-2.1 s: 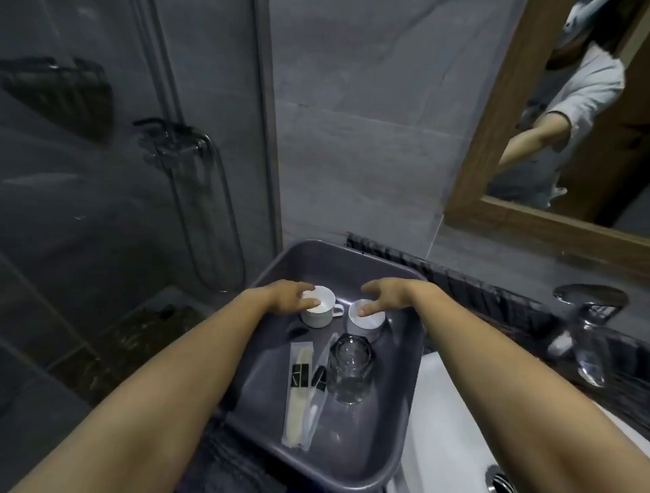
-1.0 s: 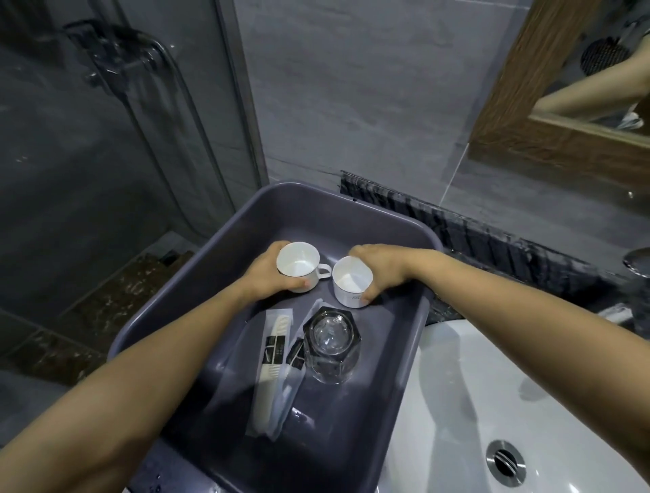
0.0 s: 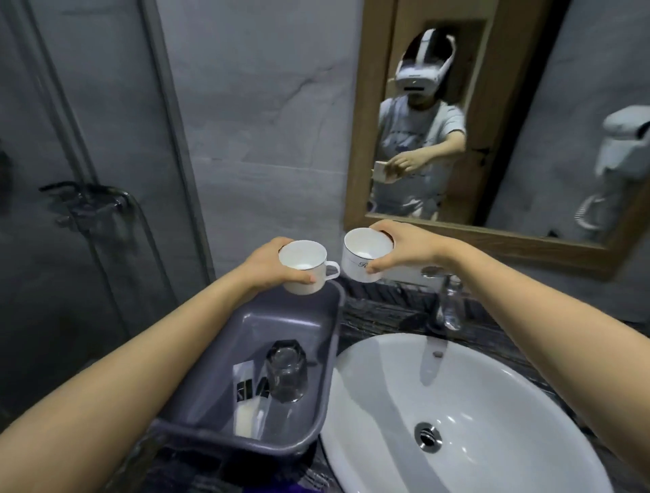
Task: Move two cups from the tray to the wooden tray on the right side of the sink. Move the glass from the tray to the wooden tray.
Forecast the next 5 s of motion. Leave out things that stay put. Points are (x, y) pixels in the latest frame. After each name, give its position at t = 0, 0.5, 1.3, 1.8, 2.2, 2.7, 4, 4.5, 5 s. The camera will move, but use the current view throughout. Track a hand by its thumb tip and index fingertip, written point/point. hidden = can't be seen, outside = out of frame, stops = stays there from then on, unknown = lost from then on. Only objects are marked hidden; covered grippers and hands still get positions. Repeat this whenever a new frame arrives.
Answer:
white cup with handle: (304, 266) (490, 263) (630, 345) (613, 360) stops
white cup with handle: (367, 254) (591, 272) outside outside outside outside hidden hidden hidden
left hand: (317, 278)/(305, 248) (527, 282)/(486, 237) outside/(620, 326) (642, 374)/(602, 338) (646, 378)/(605, 340) (646, 379)/(599, 338) (555, 318)/(535, 319) (347, 317)/(337, 320) (249, 368)/(243, 357)
right hand: (365, 268)/(365, 241) (593, 287)/(577, 247) outside outside outside outside (635, 341)/(637, 337) (422, 312)/(424, 315) (275, 373)/(269, 331)

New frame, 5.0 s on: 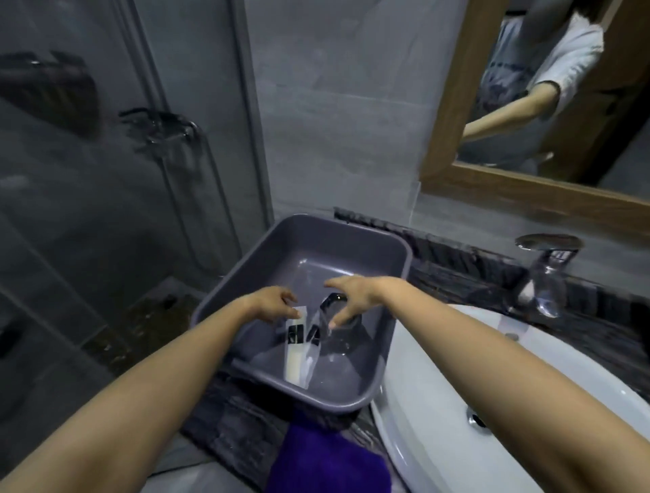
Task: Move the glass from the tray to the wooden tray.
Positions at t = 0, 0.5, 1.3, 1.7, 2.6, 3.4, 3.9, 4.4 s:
clear faceted drinking glass: (340, 320) (337, 322) (362, 287) (393, 261) outside outside outside outside
wrapped toothbrush packet: (312, 349) (312, 349) (316, 340) (322, 280) (610, 315) outside outside outside
wrapped cream comb packet: (295, 346) (294, 347) (298, 341) (303, 289) (579, 330) outside outside outside
left hand: (300, 316)/(295, 302) (309, 342)/(289, 338) (316, 343)/(311, 333) (323, 283)/(323, 278) (607, 319)/(602, 308) outside outside outside
right hand: (327, 327)/(324, 282) (335, 338)/(338, 296) (360, 298)/(363, 251) (392, 270)/(401, 220) outside outside outside outside

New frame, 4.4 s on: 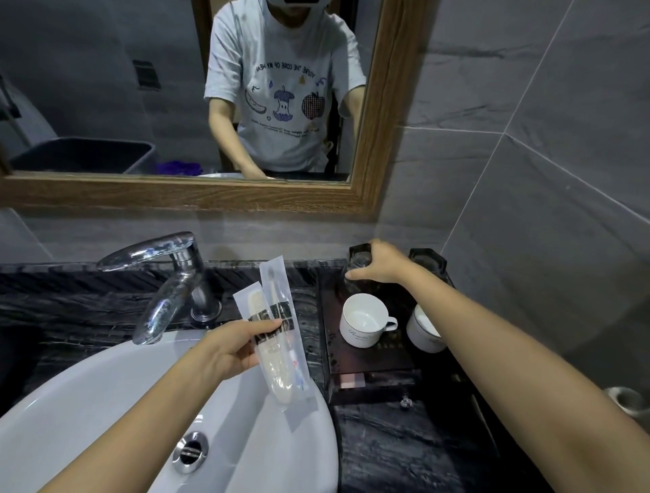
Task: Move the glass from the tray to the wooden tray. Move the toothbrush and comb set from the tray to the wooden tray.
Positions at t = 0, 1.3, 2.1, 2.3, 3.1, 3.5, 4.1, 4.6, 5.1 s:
wrapped toothbrush packet: (284, 325) (314, 330) (325, 371) (338, 382) (398, 434) (411, 447) (421, 421) (459, 449) (435, 416)
wrapped cream comb packet: (267, 344) (294, 344) (302, 386) (314, 395) (371, 448) (384, 458) (390, 440) (363, 419) (354, 408)
dark wooden drawer with knob: (395, 389) (395, 389) (395, 383) (400, 389) (416, 418) (425, 430) (417, 426) stops
left hand: (286, 328)/(284, 326) (308, 332)/(310, 328) (319, 376)/(319, 373) (331, 384)/(332, 381) (388, 437)/(392, 434) (401, 447)/(404, 443) (405, 425)/(408, 421) (371, 396)/(382, 397) (356, 395)/(372, 390)
right hand: (345, 276)/(369, 251) (389, 283)/(398, 274) (410, 388)/(407, 380) (415, 397)/(412, 391) (439, 462)/(434, 450) (447, 487)/(440, 468) (434, 448)/(431, 454) (474, 457)/(470, 454) (444, 428)/(445, 427)

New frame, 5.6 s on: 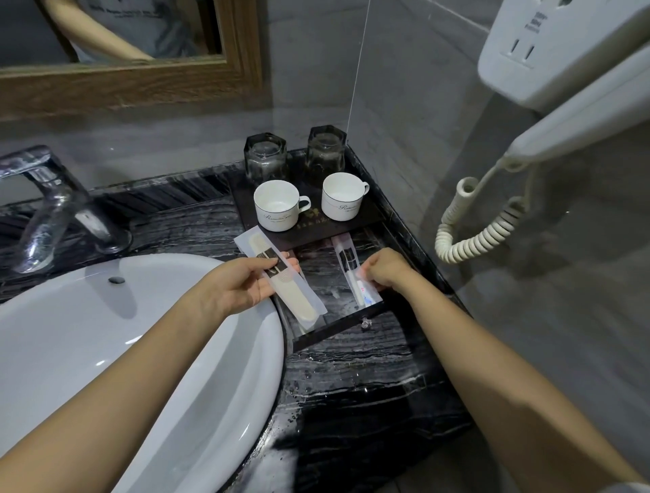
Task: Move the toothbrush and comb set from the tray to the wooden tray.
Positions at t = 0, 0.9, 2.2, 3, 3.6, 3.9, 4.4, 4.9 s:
wrapped toothbrush packet: (354, 269) (353, 271) (345, 260) stops
wrapped cream comb packet: (281, 276) (296, 283) (324, 291) (316, 277) (325, 274) stops
dark wooden drawer with knob: (346, 288) (346, 288) (346, 288) (346, 288) (346, 288) (346, 288) (342, 280) (331, 261)
left hand: (279, 265)/(293, 259) (286, 266)/(299, 263) (293, 260)/(295, 255) (279, 263)/(273, 235) (277, 264)/(272, 235) (277, 264)/(273, 236) (280, 258)/(273, 238) (281, 260)/(272, 240)
right hand: (369, 276)/(360, 277) (373, 280)/(369, 283) (338, 286)/(338, 283) (340, 288)/(337, 289) (347, 281)/(347, 276) (390, 302)/(395, 300) (356, 313)/(366, 312) (335, 268)/(344, 269)

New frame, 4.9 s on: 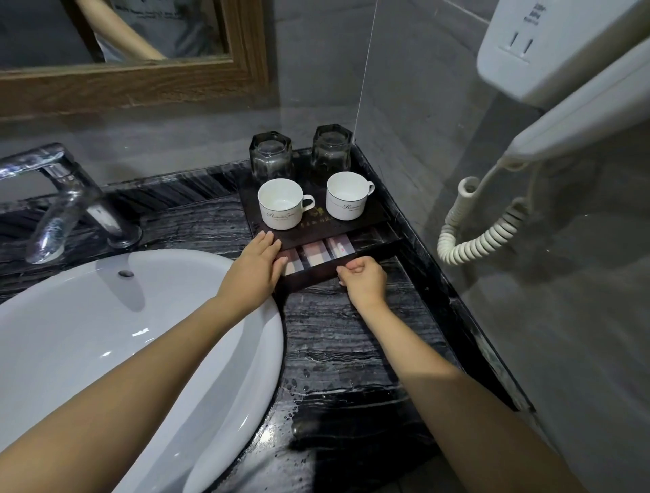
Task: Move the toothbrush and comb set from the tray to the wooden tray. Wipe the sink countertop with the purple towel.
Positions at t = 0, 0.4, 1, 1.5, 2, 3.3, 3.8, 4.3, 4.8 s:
dark wooden drawer with knob: (335, 260) (333, 248) (330, 245) (328, 251) stops
left hand: (283, 258)/(275, 238) (284, 260)/(275, 237) (288, 270)/(274, 237) (244, 334)/(238, 297) outside outside outside outside outside
right hand: (338, 267)/(346, 269) (332, 254)/(339, 255) (326, 257)/(337, 250) (276, 308)/(308, 274) outside/(159, 457) outside outside outside outside

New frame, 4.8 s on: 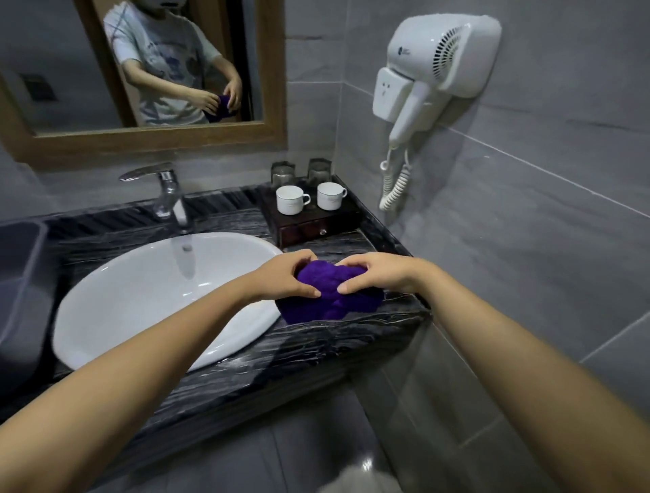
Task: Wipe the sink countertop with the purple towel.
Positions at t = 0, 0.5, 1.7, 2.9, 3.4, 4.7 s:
purple towel: (329, 291) (358, 301) (354, 302) (356, 311) (362, 292) (326, 311)
left hand: (322, 295)/(318, 275) (343, 295)/(347, 281) (295, 291)/(288, 275) (292, 294)/(288, 275) (284, 304)/(269, 289) (275, 314)/(264, 296)
right hand: (338, 289)/(329, 276) (367, 286)/(360, 278) (337, 314)/(325, 298) (340, 317)/(333, 295) (340, 285)/(342, 268) (303, 313)/(294, 296)

